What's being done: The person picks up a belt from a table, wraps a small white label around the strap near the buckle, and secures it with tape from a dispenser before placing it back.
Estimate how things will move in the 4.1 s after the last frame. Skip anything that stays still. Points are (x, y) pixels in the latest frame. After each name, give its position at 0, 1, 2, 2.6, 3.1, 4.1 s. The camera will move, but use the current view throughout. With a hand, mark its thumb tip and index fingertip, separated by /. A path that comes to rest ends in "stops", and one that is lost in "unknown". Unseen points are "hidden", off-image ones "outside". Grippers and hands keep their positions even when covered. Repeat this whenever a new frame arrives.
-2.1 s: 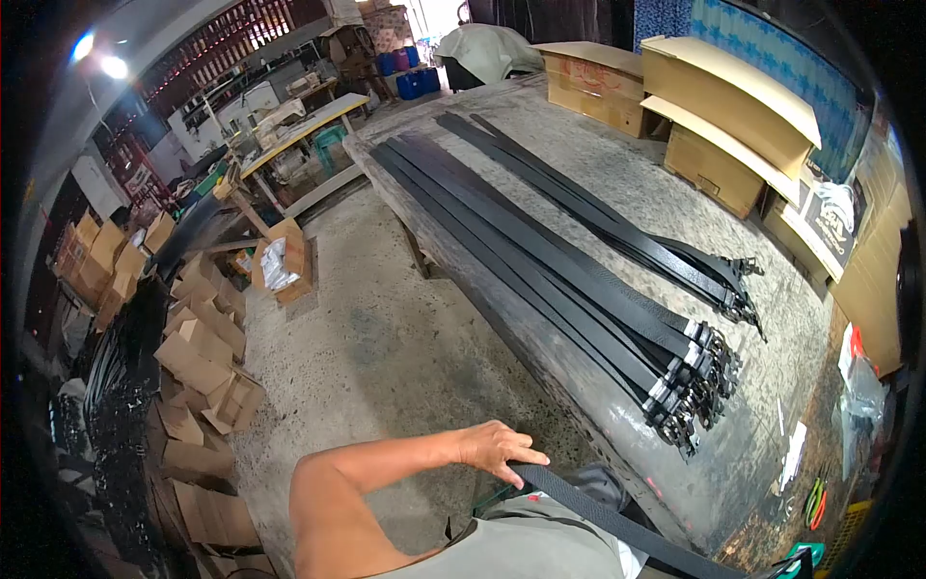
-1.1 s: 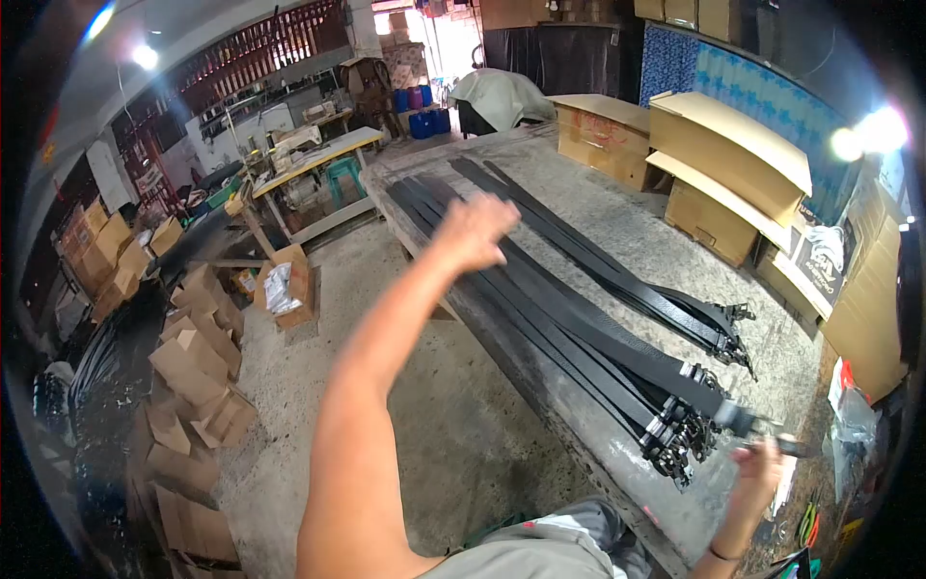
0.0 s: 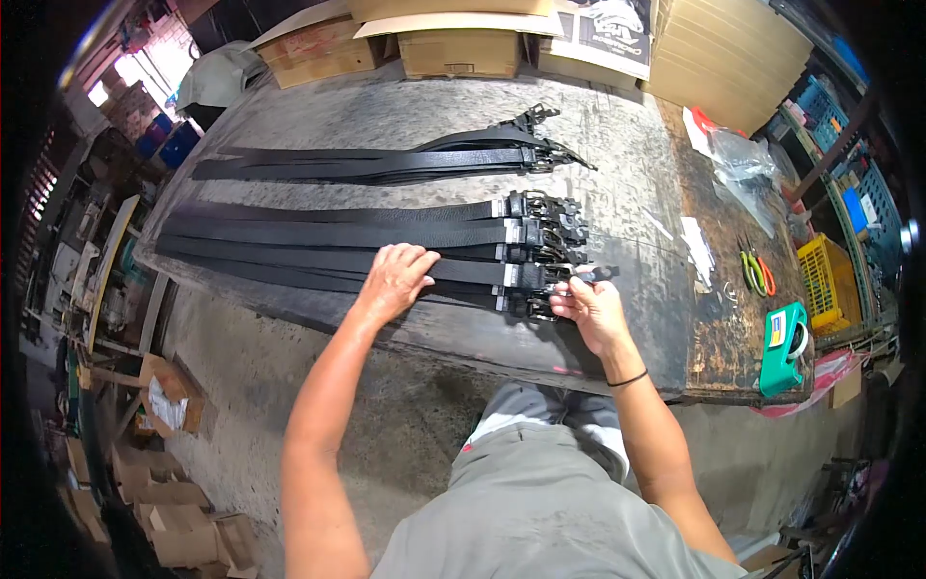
black belt with metal buckle: (376, 166) (376, 166) (395, 174) (427, 294) (465, 361) (454, 377)
left hand: (429, 281)/(436, 256) (463, 293)/(429, 246) unknown
right hand: (574, 279)/(574, 272) (575, 190)/(575, 182) (542, 173)/(530, 158) (617, 352)/(611, 330) (632, 403)/(629, 402) (596, 420)/(600, 435)

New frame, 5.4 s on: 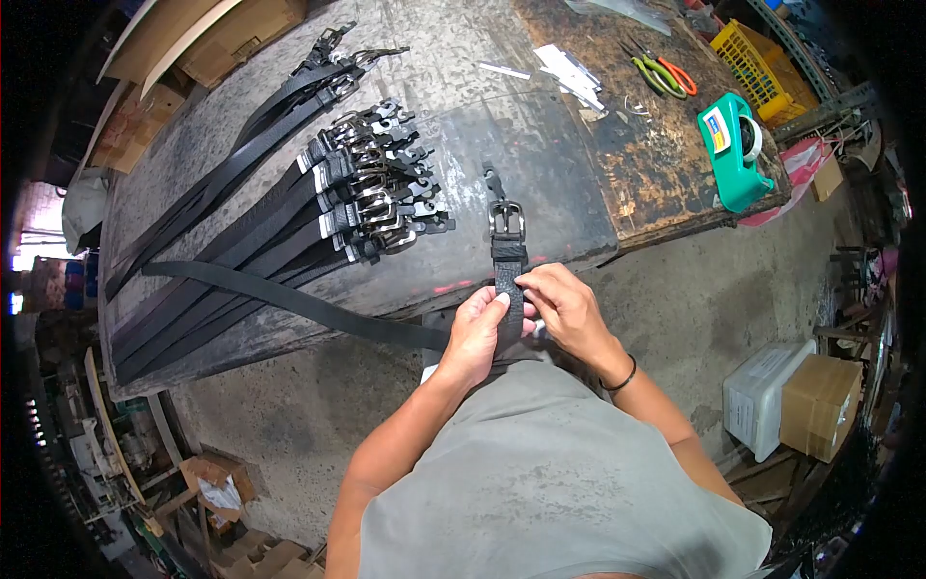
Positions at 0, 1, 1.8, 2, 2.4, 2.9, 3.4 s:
black belt with metal buckle: (383, 331) (347, 324) (336, 317) (354, 328) (389, 335) (424, 329) (371, 338)
left hand: (507, 294)/(516, 291) (519, 295)/(520, 296) (524, 307)/(526, 305) (520, 304)/(525, 315) (508, 329)/(511, 323) (495, 276)/(519, 263) (481, 281)/(491, 257)
right hand: (535, 295)/(527, 277) (528, 290)/(525, 281) (552, 264)/(541, 260) (556, 256)/(538, 256) (591, 233)/(589, 224) (641, 291)/(636, 276) (659, 307)/(666, 290)

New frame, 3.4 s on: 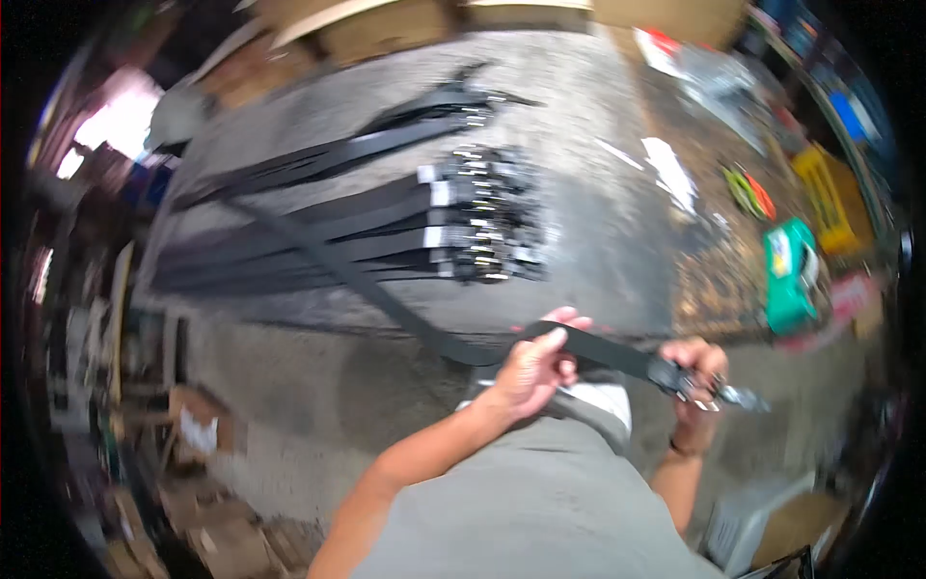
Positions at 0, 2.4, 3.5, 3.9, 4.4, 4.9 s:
black belt with metal buckle: (449, 347) (444, 336) (464, 297) (472, 298) stops
left hand: (559, 330)/(569, 314) (235, 250)/(239, 243) (553, 331)/(562, 312) (569, 341)/(582, 311) (602, 348)/(617, 309) (563, 342)/(572, 311)
right hand: (692, 390)/(701, 379) (829, 405)/(842, 406) (680, 299)/(683, 311) stops

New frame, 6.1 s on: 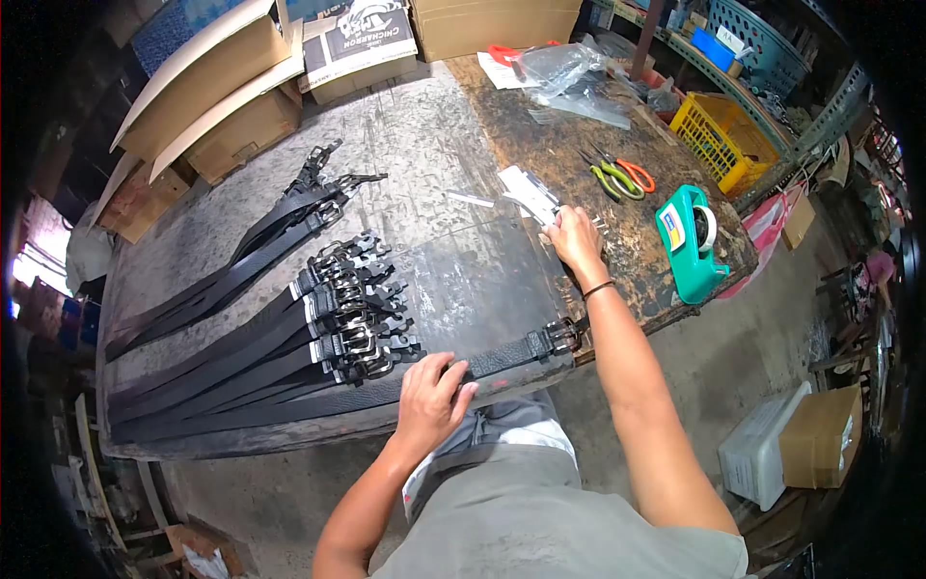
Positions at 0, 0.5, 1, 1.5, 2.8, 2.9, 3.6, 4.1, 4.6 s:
black belt with metal buckle: (362, 395) (384, 409) (390, 422) (392, 467) (475, 396) stops
small white and grey label strip: (551, 221) (604, 292) (577, 381) (548, 396) (476, 419) stops
left hand: (470, 386)/(463, 363) (497, 378)/(485, 366) (475, 395)/(474, 385) (475, 410)/(480, 410) (481, 425)/(472, 416) (478, 425)/(471, 417) (469, 422)/(467, 411) stops
right hand: (547, 230)/(562, 223) (593, 308)/(593, 304) (569, 387)/(574, 380) (539, 400)/(550, 378) (484, 417)/(494, 412) (484, 418)/(494, 412) (483, 418)/(492, 415) (493, 418)/(492, 414) (492, 418)/(490, 413)

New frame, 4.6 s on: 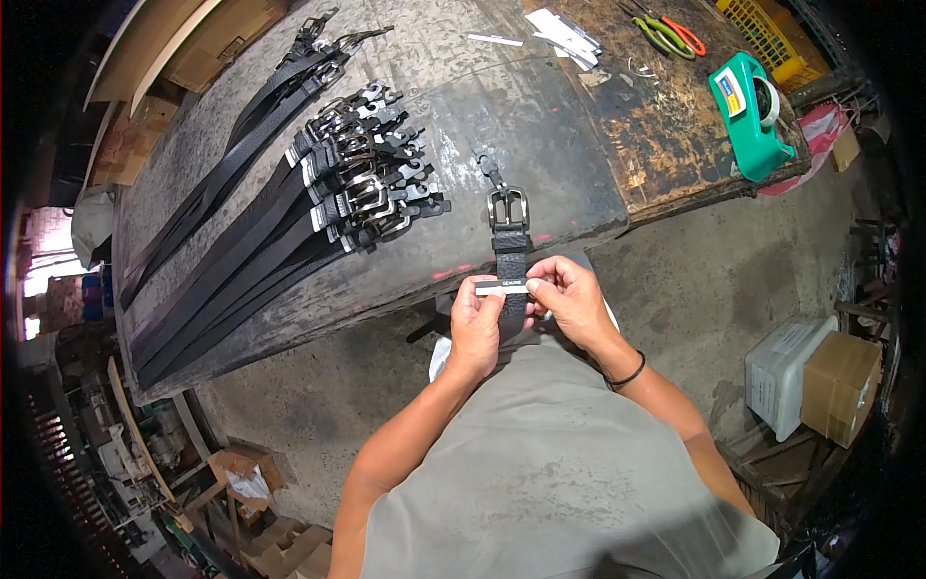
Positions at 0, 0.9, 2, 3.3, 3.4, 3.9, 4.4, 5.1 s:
black belt with metal buckle: (511, 259) (511, 257) (511, 259) (510, 258) (510, 260) (510, 260) (510, 259) (580, 278)
left hand: (500, 287)/(500, 281) (495, 285)/(500, 281) (491, 284)/(498, 281) (493, 285)/(480, 286) (492, 285)/(479, 286) (493, 283)/(502, 285) (501, 282)/(503, 284) (542, 279)/(540, 271)
right hand: (532, 283)/(529, 277) (531, 283)/(528, 277) (530, 282)/(528, 276) (527, 283)/(521, 285) (526, 284)/(520, 285) (527, 284)/(523, 285) (527, 285)/(523, 286) (540, 275)/(554, 263)

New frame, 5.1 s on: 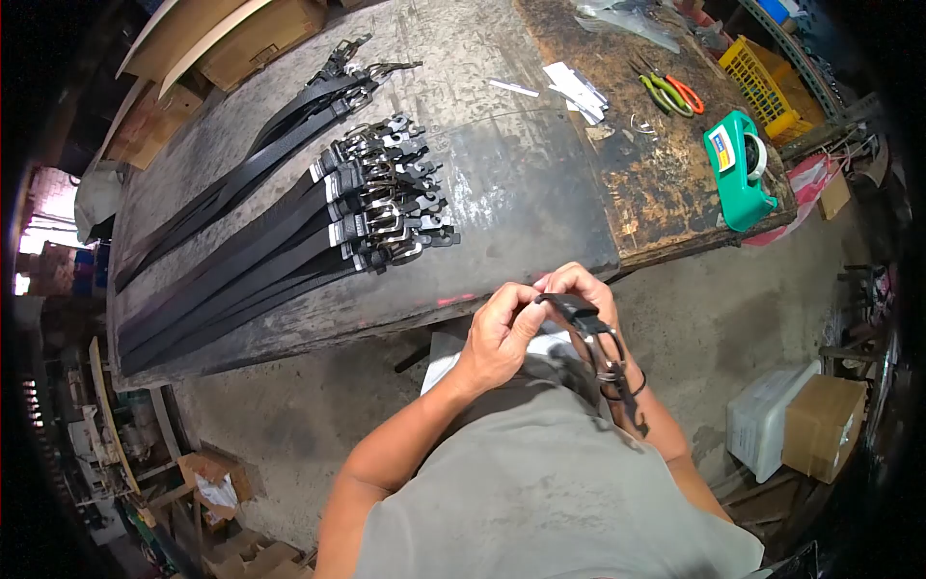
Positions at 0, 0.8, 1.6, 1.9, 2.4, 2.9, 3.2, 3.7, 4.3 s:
black belt with metal buckle: (574, 310) (519, 288) stops
left hand: (542, 308)/(539, 302) (506, 308)/(516, 317) (507, 313)/(515, 318) (502, 311)/(511, 314) (506, 312)/(513, 316) (507, 313)/(515, 316) (512, 310)/(516, 315) (513, 310)/(515, 317) (510, 318)/(516, 316)
right hand: (539, 305)/(552, 296) (535, 310)/(530, 313) (529, 313)/(527, 317) (528, 314)/(529, 317) (528, 314)/(534, 321) stops

